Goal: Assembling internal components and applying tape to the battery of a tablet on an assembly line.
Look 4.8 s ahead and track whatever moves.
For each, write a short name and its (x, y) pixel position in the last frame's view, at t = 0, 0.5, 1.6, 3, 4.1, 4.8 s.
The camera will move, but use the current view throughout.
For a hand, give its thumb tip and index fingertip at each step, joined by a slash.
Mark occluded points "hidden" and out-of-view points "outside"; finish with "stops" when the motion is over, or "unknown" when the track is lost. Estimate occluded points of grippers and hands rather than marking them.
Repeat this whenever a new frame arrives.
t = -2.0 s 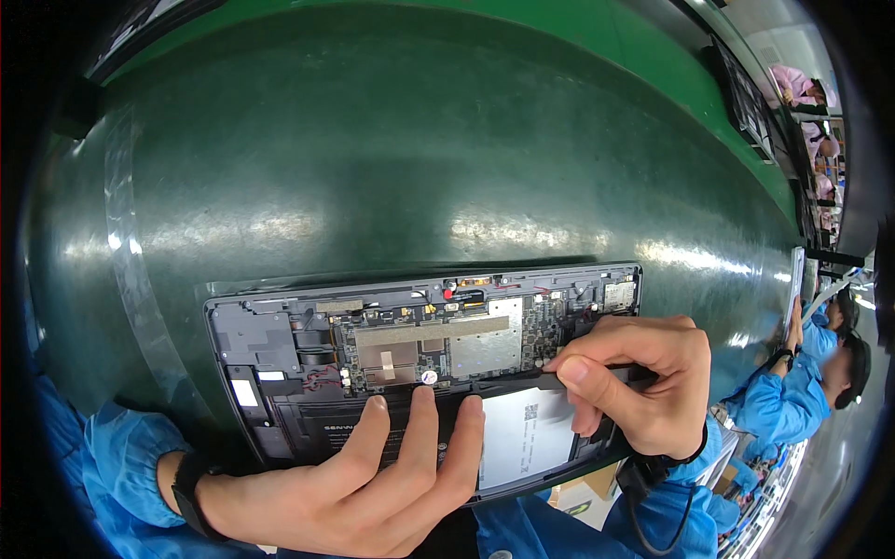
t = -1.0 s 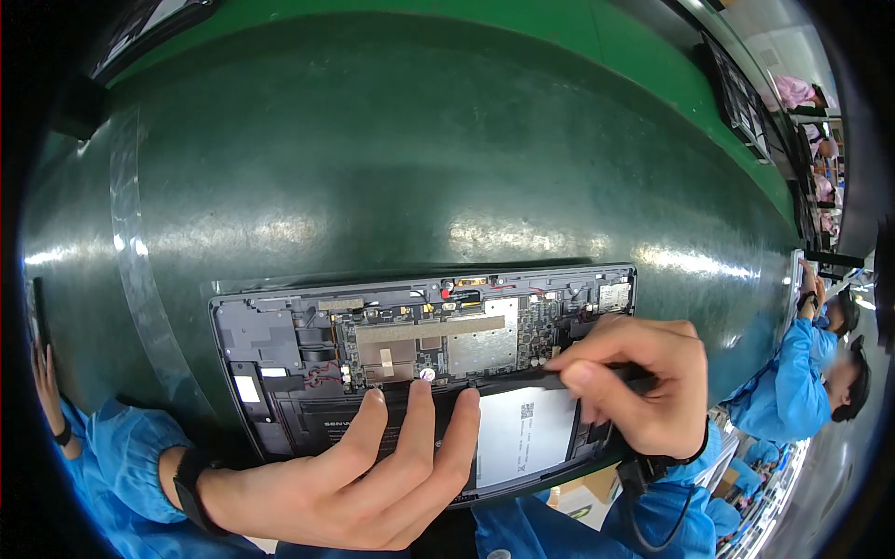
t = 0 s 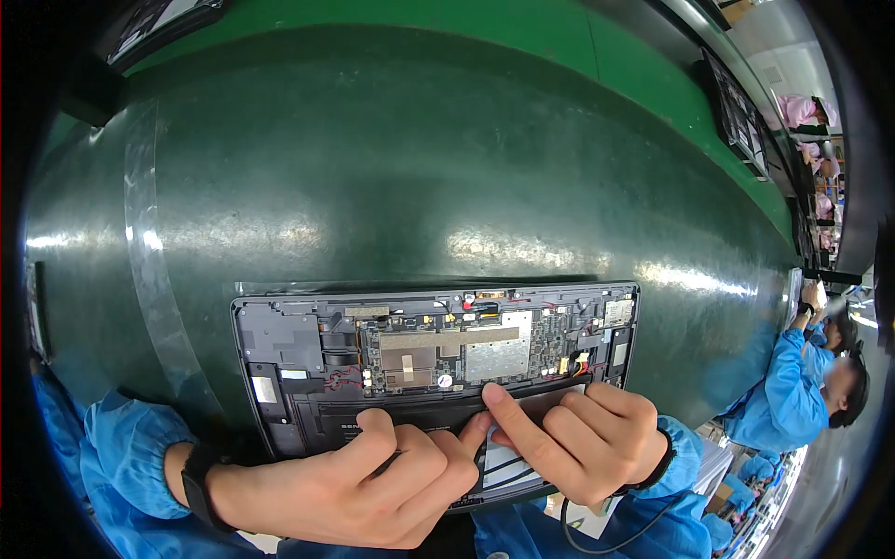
black tweezers: (510, 475) (509, 442) hidden (264, 288) (265, 297) (250, 300)
left hand: (432, 472)/(458, 422) (430, 441)/(460, 386) (422, 461)/(422, 411) (276, 408)/(218, 339) (281, 406)/(221, 339) (280, 413)/(214, 344)
right hand: (505, 421)/(497, 389) (543, 393)/(496, 350) (557, 438)/(562, 351) (252, 313)/(260, 286) (256, 322)/(260, 296) (227, 316)/(248, 292)

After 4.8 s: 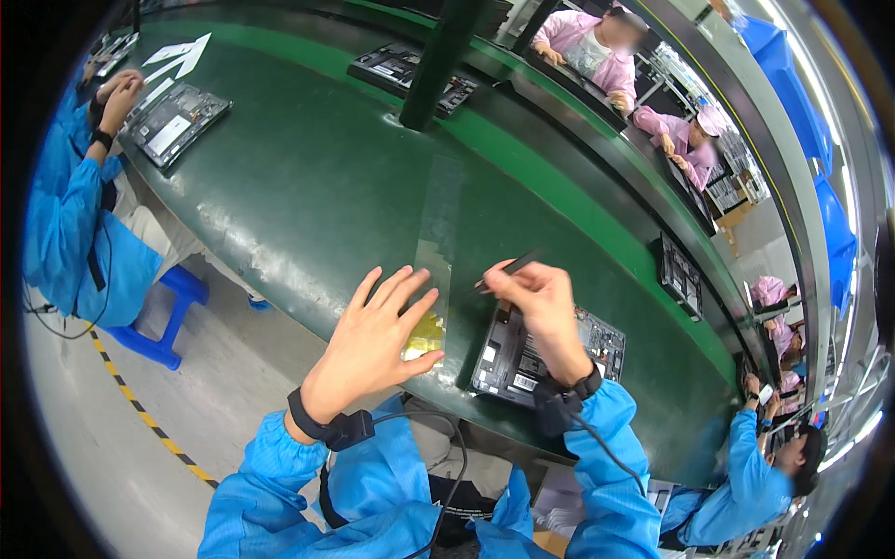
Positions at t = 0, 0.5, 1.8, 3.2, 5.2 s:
black tweezers: (503, 274) (647, 393) (600, 389) (478, 286) (479, 291)
small yellow tape piece: hidden (610, 373) (570, 371) hidden hidden
left hand: (433, 354)/(430, 290) (531, 400)/(574, 367) (521, 407)/(567, 379) (425, 379)/(454, 334) (425, 380)/(456, 337)
right hand: (493, 273)/(490, 274) (647, 381)/(637, 381) (602, 379)/(596, 379) (465, 290)/(465, 287) (466, 298)/(463, 292)

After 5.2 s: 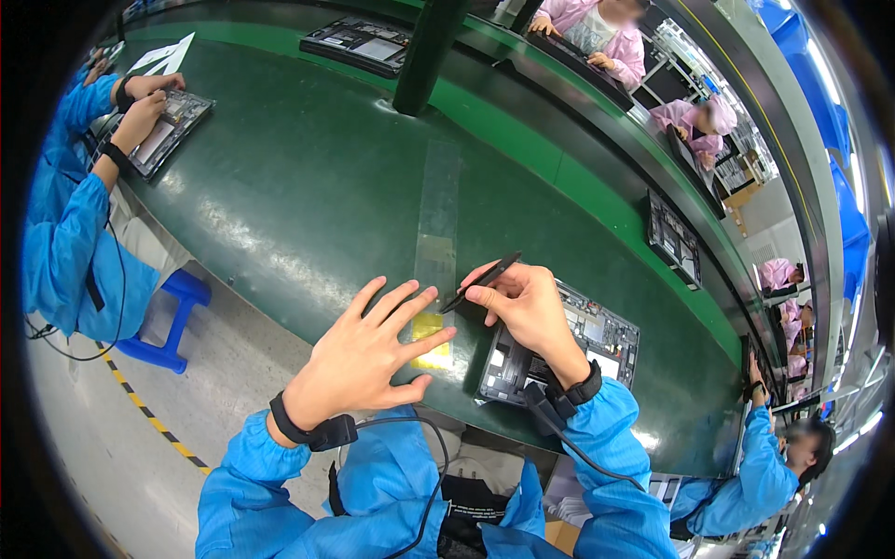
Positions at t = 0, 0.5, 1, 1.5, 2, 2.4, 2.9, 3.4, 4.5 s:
black tweezers: (480, 282) (479, 284) (480, 285) (687, 309) (647, 316) (640, 319) (634, 318) stops
small yellow tape piece: hidden hidden (436, 319) (640, 334) (609, 349) (604, 361) (600, 365) stops
left hand: (423, 379)/(455, 333) (424, 379)/(455, 333) (422, 379)/(452, 332) (427, 375)/(469, 313) (593, 394)/(620, 349) (583, 412)/(611, 377) (581, 410)/(607, 379) stops
right hand: (465, 291)/(462, 284) (465, 291)/(463, 283) (464, 291)/(462, 286) (685, 304)/(676, 301) (645, 315)/(637, 316) (638, 322)/(630, 327) (628, 325)/(624, 327) stops

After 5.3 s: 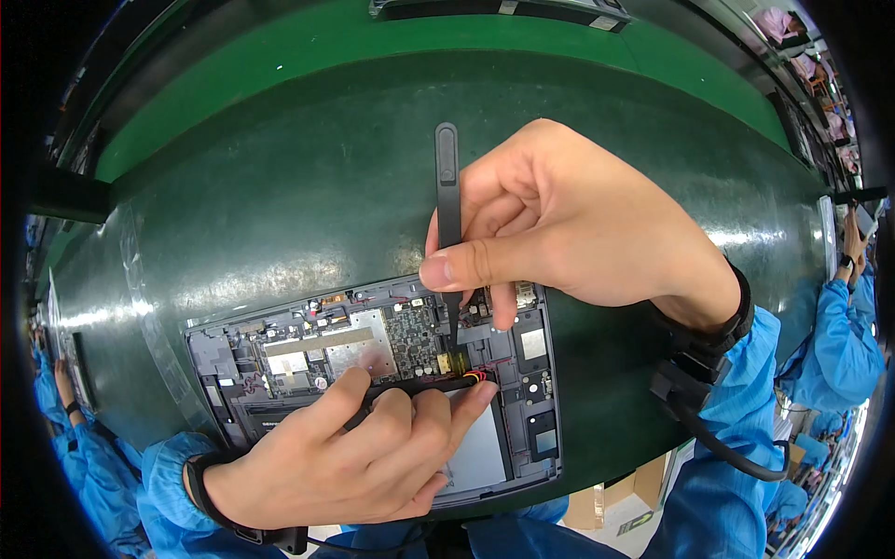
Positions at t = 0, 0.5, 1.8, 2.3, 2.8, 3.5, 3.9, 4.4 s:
open tablet with battery: (378, 394) (378, 394) (378, 394) (371, 334) (258, 191) (55, 224) stops
open tablet with battery: (501, 7) (501, 7) (501, 7) (501, 7) (501, 7) (501, 7) outside outside
black tweezers: (449, 231) (450, 232) (753, 39) (608, 332) (553, 173) (625, 21) outside (570, 6)
small yellow tape piece: (456, 361) (458, 362) hidden (450, 320) hidden hidden hidden hidden
left hand: (434, 470)/(468, 397) (435, 471)/(469, 398) (445, 327)/(440, 231) (197, 410)/(227, 397) (124, 234)/(167, 225) (165, 52)/(177, 57) (310, 2)/(292, 17) outside
right hand: (431, 279)/(449, 273) (432, 281)/(450, 275) (762, 23)/(687, 31) (586, 348)/(576, 350) (518, 191)/(519, 206) (584, 6)/(581, 18) outside/(538, 2) (539, 5)/(538, 17)

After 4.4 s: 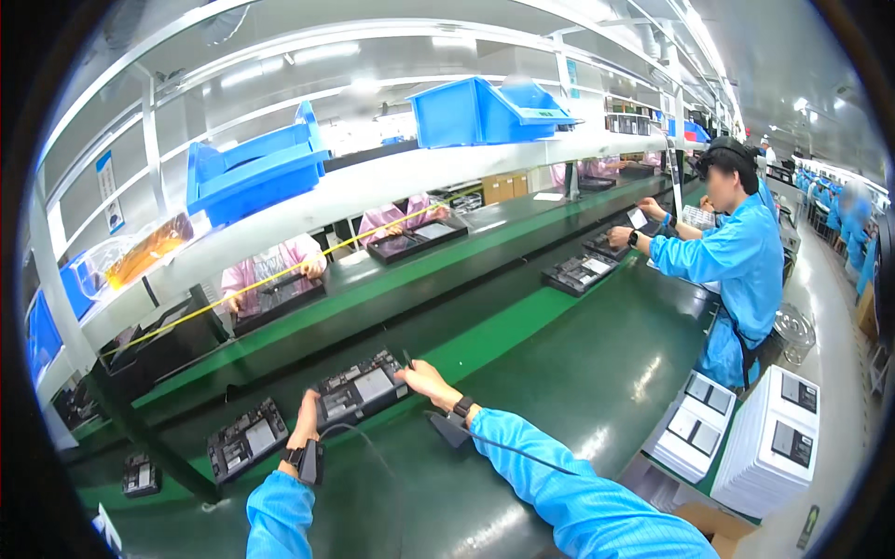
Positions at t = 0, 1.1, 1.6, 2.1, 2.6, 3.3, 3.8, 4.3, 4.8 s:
open tablet with battery: (361, 390) (400, 546) stops
black tweezers: (408, 362) (529, 505) outside outside outside (415, 544) (421, 558) (425, 555) (430, 555)
left hand: (316, 379)/(320, 385) outside outside (368, 557)/(364, 553) outside outside outside outside/(390, 556) outside
right hand: (395, 373)/(401, 375) (519, 506)/(518, 509) outside/(482, 555) (447, 549)/(416, 540) outside/(407, 551) (414, 548)/(403, 531) (423, 552)/(403, 532) (427, 550)/(410, 532) (432, 551)/(415, 530)

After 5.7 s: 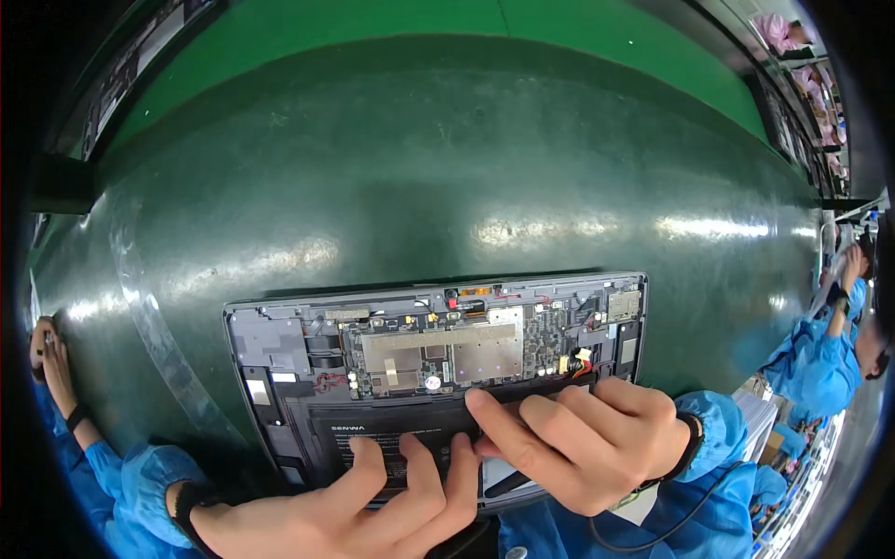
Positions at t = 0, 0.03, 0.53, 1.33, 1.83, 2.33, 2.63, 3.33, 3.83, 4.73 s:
black tweezers: (506, 484) (507, 483) (746, 401) (623, 397) (596, 397) (603, 396) (597, 386) (588, 357) (587, 380) (595, 383)
left hand: (408, 499)/(436, 461) (411, 496)/(441, 458) (438, 487)/(464, 442) (437, 491)/(461, 443) (437, 492)/(454, 448) (448, 493)/(478, 442) (428, 489)/(450, 435) (439, 462)/(450, 403) (451, 465)/(483, 411) (483, 469)/(505, 414)
right hand: (500, 432)/(489, 393) (501, 433)/(488, 394) (702, 469)/(672, 393) (605, 410)/(619, 374) (592, 398)/(599, 388) (595, 391)/(604, 388) (595, 391)/(604, 376) (611, 378)/(582, 325) (605, 392)/(589, 366) (645, 386)/(609, 376)

